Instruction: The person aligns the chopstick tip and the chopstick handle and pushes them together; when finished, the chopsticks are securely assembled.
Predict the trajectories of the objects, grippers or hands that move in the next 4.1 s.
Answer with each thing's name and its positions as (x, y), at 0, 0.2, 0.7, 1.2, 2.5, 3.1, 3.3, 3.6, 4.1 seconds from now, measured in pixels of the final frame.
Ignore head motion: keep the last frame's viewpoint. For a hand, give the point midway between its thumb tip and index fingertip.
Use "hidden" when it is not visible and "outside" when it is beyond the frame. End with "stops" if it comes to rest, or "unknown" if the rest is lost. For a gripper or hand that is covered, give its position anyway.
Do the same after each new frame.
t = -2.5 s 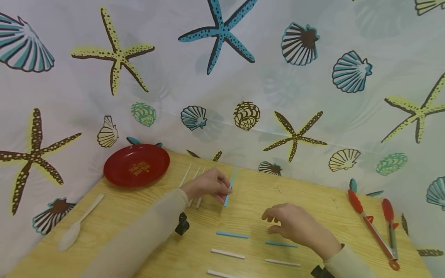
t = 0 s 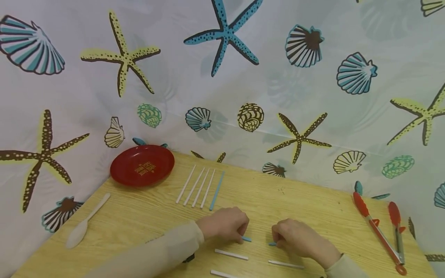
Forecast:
blue chopstick handle: (241, 238) (240, 238) (243, 222) (248, 206) (253, 202) (255, 205) (254, 203) (254, 203) (251, 205)
blue chopstick tip: (280, 245) (279, 244) (279, 232) (279, 208) (272, 204) (271, 206) (271, 205) (270, 205) (266, 205)
left hand: (228, 229) (227, 228) (232, 215) (237, 203) (239, 199) (241, 200) (241, 199) (240, 199) (236, 201)
right hand: (260, 233) (260, 231) (260, 222) (259, 203) (255, 200) (255, 202) (255, 202) (254, 201) (251, 200)

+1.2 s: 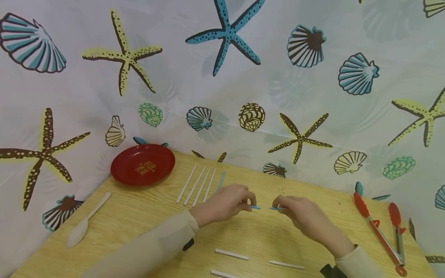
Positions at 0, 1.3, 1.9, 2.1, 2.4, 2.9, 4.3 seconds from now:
blue chopstick handle: (249, 206) (253, 202) (256, 205) (255, 203) (255, 203) (252, 205) (226, 208)
blue chopstick tip: (280, 208) (273, 204) (272, 207) (271, 205) (271, 205) (267, 205) (233, 187)
left hand: (238, 202) (240, 199) (242, 200) (242, 199) (241, 199) (236, 201) (216, 198)
right hand: (260, 203) (256, 200) (256, 202) (256, 202) (255, 201) (251, 200) (262, 241)

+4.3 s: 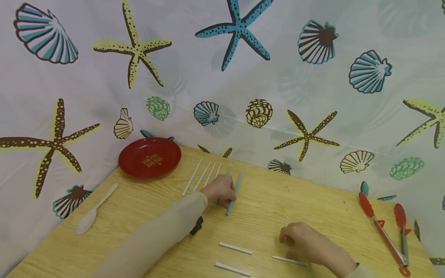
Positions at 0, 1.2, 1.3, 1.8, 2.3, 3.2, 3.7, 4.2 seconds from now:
blue chopstick handle: (232, 203) (230, 197) (230, 197) (230, 197) (235, 192) stops
white chopstick handle: (236, 248) (236, 248) (236, 248) (236, 248) (236, 248) (240, 249) (246, 234) (253, 213)
white chopstick tip: (288, 260) (286, 254) (286, 254) (286, 254) (286, 254) (286, 256) (287, 242) (287, 219)
left hand: (221, 193) (219, 183) (220, 183) (220, 182) (230, 220) (226, 239) (233, 225) (241, 208)
right hand: (266, 237) (266, 243) (265, 242) (265, 243) (265, 243) (266, 244) (267, 232) (266, 212)

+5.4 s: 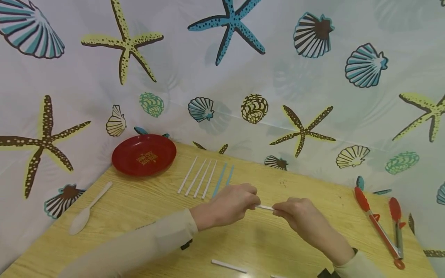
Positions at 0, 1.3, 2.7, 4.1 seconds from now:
white chopstick handle: (256, 205) (254, 209) (236, 199) hidden
white chopstick tip: (274, 209) (269, 204) (240, 177) (238, 175)
left hand: (240, 201) (238, 203) (224, 187) (229, 205)
right hand: (257, 205) (251, 200) (261, 260) (262, 259)

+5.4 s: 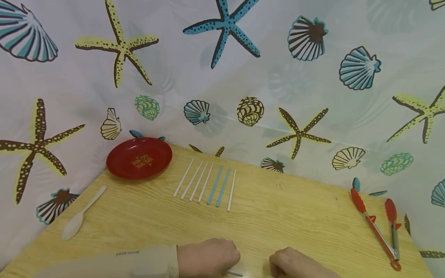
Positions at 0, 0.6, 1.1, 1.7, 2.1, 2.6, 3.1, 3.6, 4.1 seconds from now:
white chopstick handle: (230, 272) (240, 239) (244, 213) (246, 213) (248, 214) (248, 216) stops
white chopstick tip: hidden (281, 249) (273, 216) (267, 215) (268, 218) (266, 219) (265, 218) (264, 219) (266, 211)
left hand: (217, 259) (224, 230) (228, 207) (231, 209) (230, 209) (226, 210) (224, 209) (224, 211) (232, 215)
right hand: (257, 265) (259, 240) (254, 211) (251, 210) (250, 213) (249, 214) (250, 214) (249, 215) (250, 206)

